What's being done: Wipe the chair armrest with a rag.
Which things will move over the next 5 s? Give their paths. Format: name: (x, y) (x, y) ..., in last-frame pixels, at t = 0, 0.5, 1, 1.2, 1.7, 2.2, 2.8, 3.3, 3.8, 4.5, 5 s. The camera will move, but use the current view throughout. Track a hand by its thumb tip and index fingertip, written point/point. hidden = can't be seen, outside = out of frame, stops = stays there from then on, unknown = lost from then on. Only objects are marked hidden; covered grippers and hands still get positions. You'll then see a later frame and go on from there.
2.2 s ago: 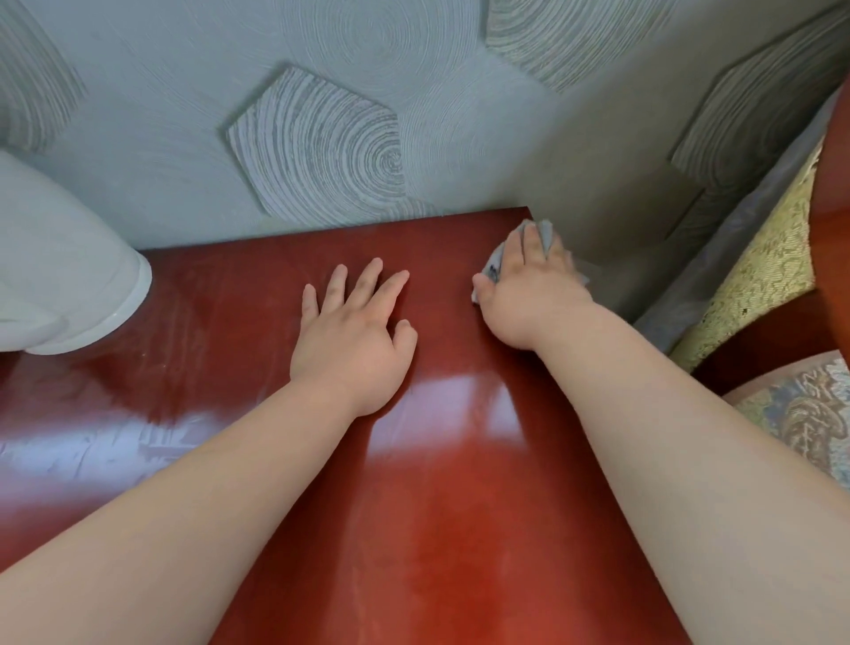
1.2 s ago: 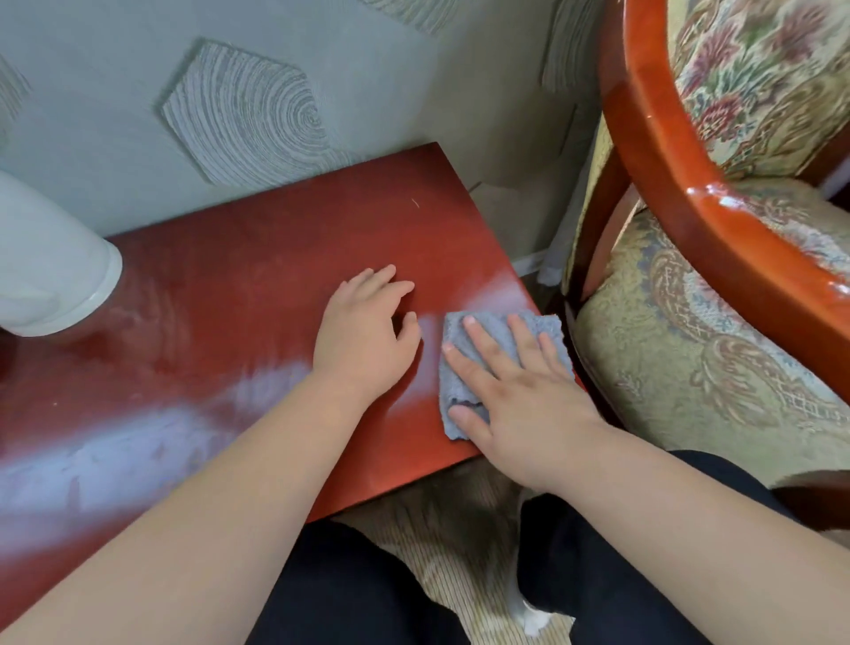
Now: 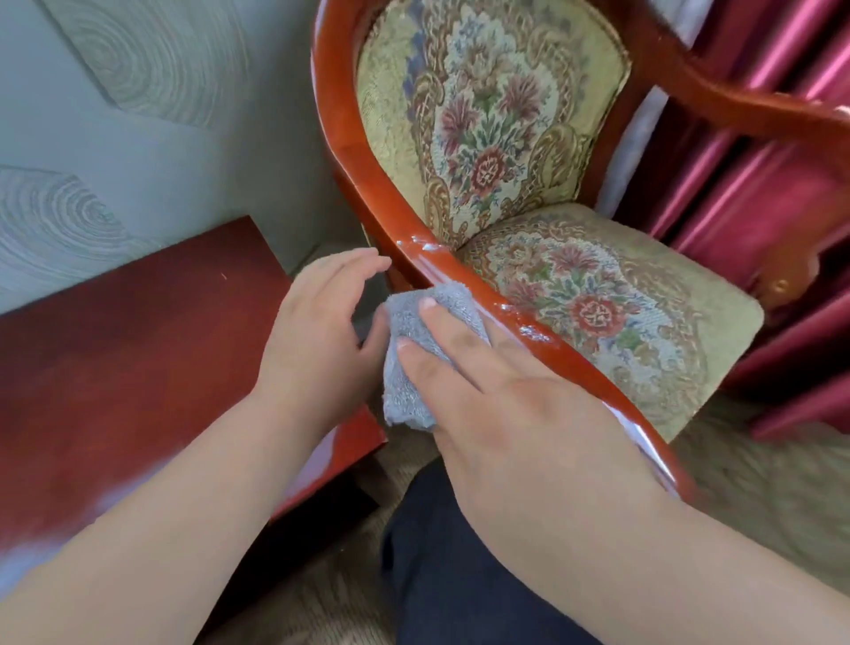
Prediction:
gray-blue rag: (430, 352) (648, 471) (611, 417) (632, 447) (618, 433) (516, 335) (463, 301) (404, 242) (389, 215) (376, 193) (347, 150)
left hand: (381, 304)/(382, 265) (516, 375)/(513, 315) (504, 432)/(528, 372) (516, 433)/(533, 376) (478, 395)/(499, 350) (445, 364)/(472, 321) (397, 322)/(425, 286) (378, 313)/(386, 256) (358, 271)/(357, 211) (325, 256)/(351, 199) (312, 256)/(338, 199)
right hand: (457, 430)/(420, 347) (644, 548)/(641, 450) (611, 482)/(628, 393) (642, 515)/(654, 423) (615, 499)/(653, 400) (533, 392)/(541, 297) (472, 345)/(468, 252) (406, 276)/(411, 190) (389, 263)/(397, 178) (360, 259)/(378, 157) (324, 235)/(334, 126)

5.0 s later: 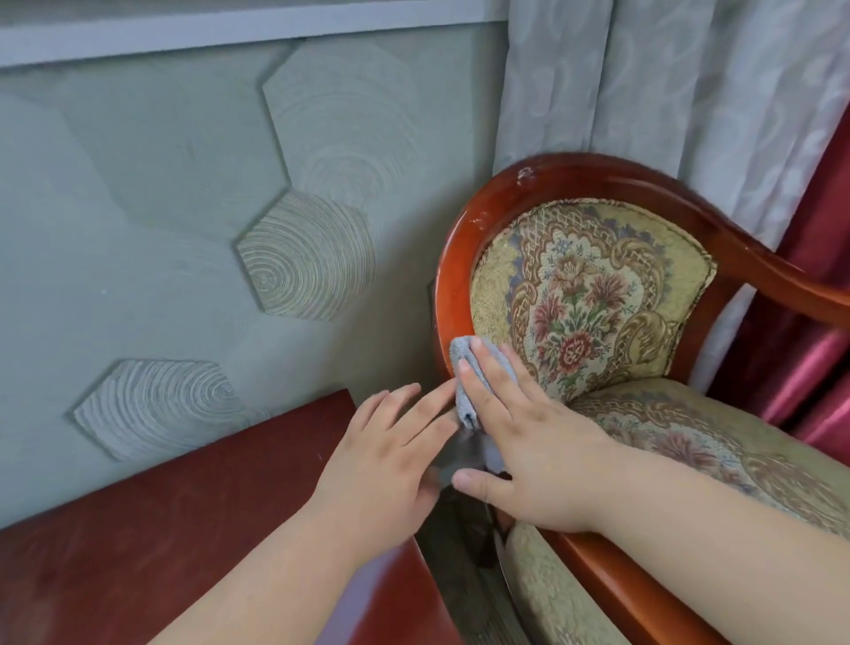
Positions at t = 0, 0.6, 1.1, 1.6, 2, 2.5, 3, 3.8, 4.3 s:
gray-blue rag: (478, 386) (459, 281) (456, 263) (462, 247) (461, 245) (468, 241) (478, 221) (494, 200) (531, 177)
left hand: (426, 474)/(456, 415) (440, 436)/(452, 372) (488, 426)/(455, 367) (507, 456)/(457, 381) (503, 450)/(452, 380) (494, 327)/(455, 242) (499, 327)/(467, 229) (509, 228)/(483, 171) (516, 207)/(498, 168)
right hand: (452, 473)/(464, 360) (455, 300)/(442, 256) (454, 284)/(433, 249) (455, 273)/(440, 238) (454, 266)/(439, 228) (464, 260)/(455, 217) (477, 238)/(461, 203) (495, 216)/(486, 177) (528, 194)/(526, 156)

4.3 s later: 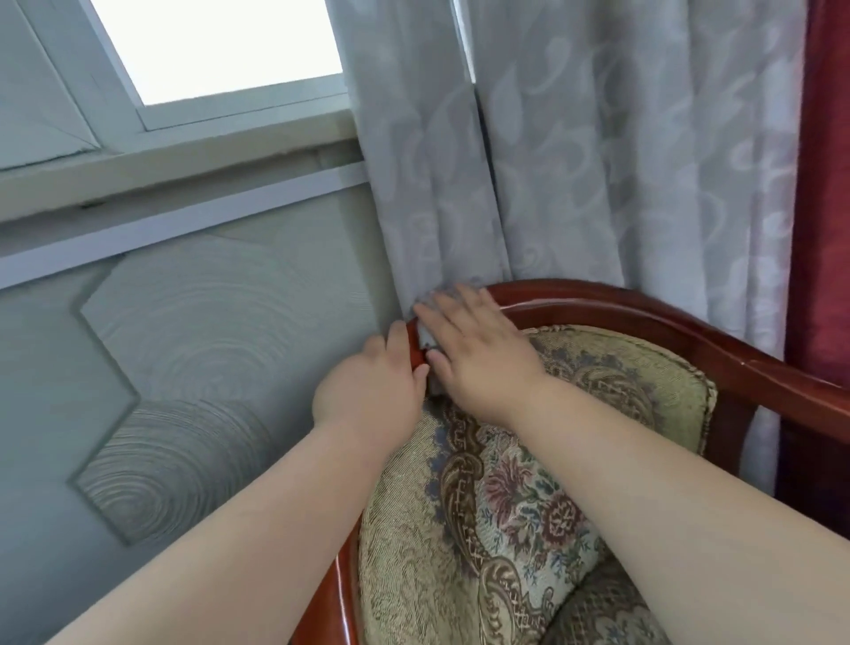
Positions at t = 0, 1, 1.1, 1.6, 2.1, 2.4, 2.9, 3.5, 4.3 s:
gray-blue rag: (436, 327) (513, 310) (496, 316) (574, 310) (635, 322) (595, 313) (686, 330) (717, 345) (831, 401)
left hand: (423, 366)/(398, 323) (446, 342)/(417, 313) (471, 322)/(449, 300) (553, 307)/(528, 286) (558, 304)/(527, 285) (552, 306)/(521, 286) (659, 314)/(634, 291) (717, 331)/(692, 322) (737, 339)/(696, 320)
right hand: (434, 349)/(427, 304) (508, 308)/(514, 274) (496, 313)/(496, 278) (576, 302)/(582, 275) (637, 321)/(647, 296) (598, 310)/(601, 280) (684, 338)/(701, 317) (711, 360)/(737, 339) (820, 422)/outside

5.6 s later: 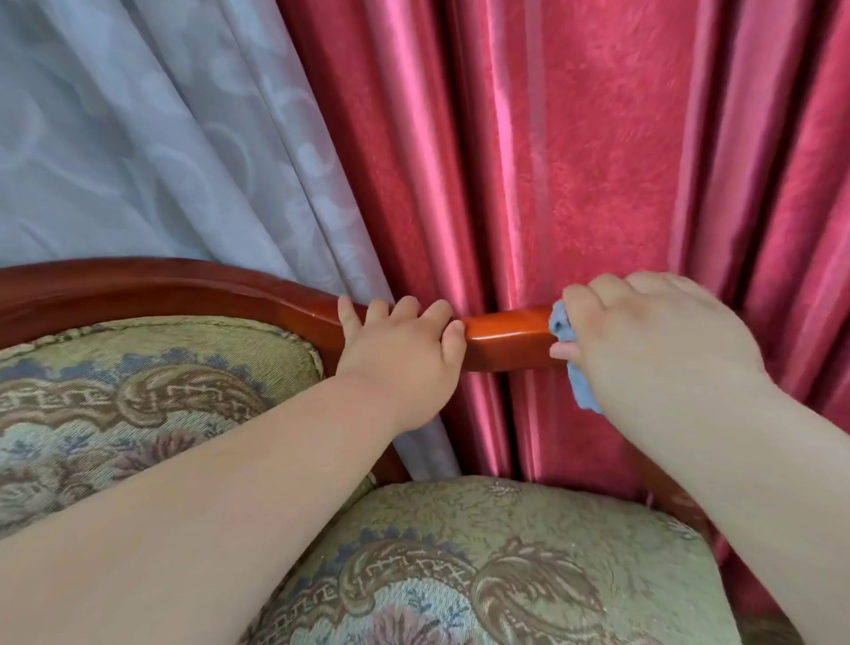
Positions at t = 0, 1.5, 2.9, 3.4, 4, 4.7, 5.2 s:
gray-blue rag: (571, 348) (676, 365) (633, 355) (654, 368) (657, 341) (672, 334) hidden
left hand: (456, 319)/(448, 323) (532, 302)/(532, 321) (531, 306)/(527, 319) (531, 307)/(528, 317) (553, 342)/(518, 298) (401, 566)/(363, 416) unknown
right hand: (565, 343)/(601, 325) (692, 312)/(679, 300) (590, 331)/(640, 309) (635, 324)/(660, 313) (668, 379)/(671, 308) (673, 354)/(754, 268) unknown

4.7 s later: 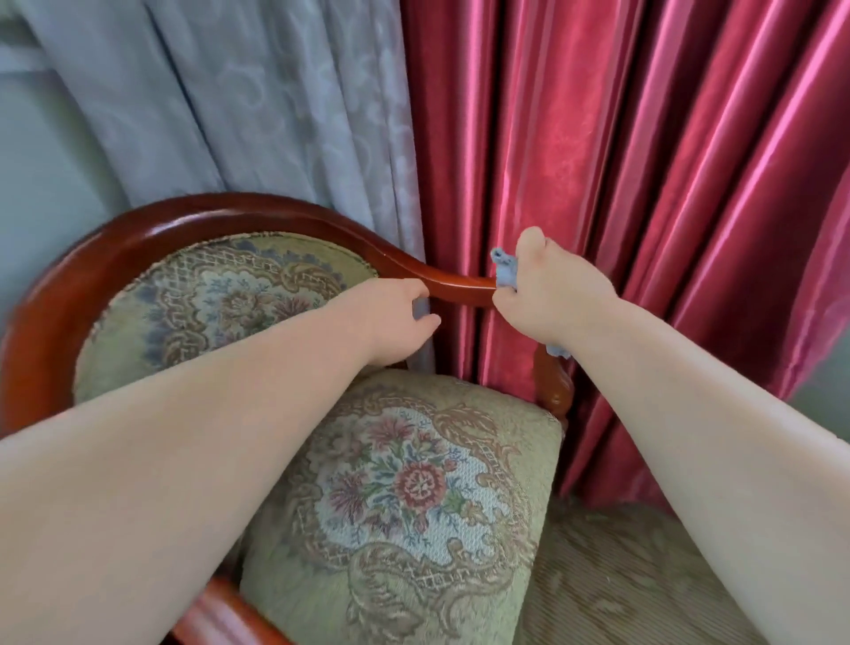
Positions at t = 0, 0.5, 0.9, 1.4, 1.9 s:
gray-blue rag: (507, 275) (223, 352) outside outside outside
left hand: (436, 312)/(426, 287) (110, 393)/(108, 346) outside outside outside
right hand: (505, 279)/(528, 265) (211, 369)/(224, 339) outside outside outside

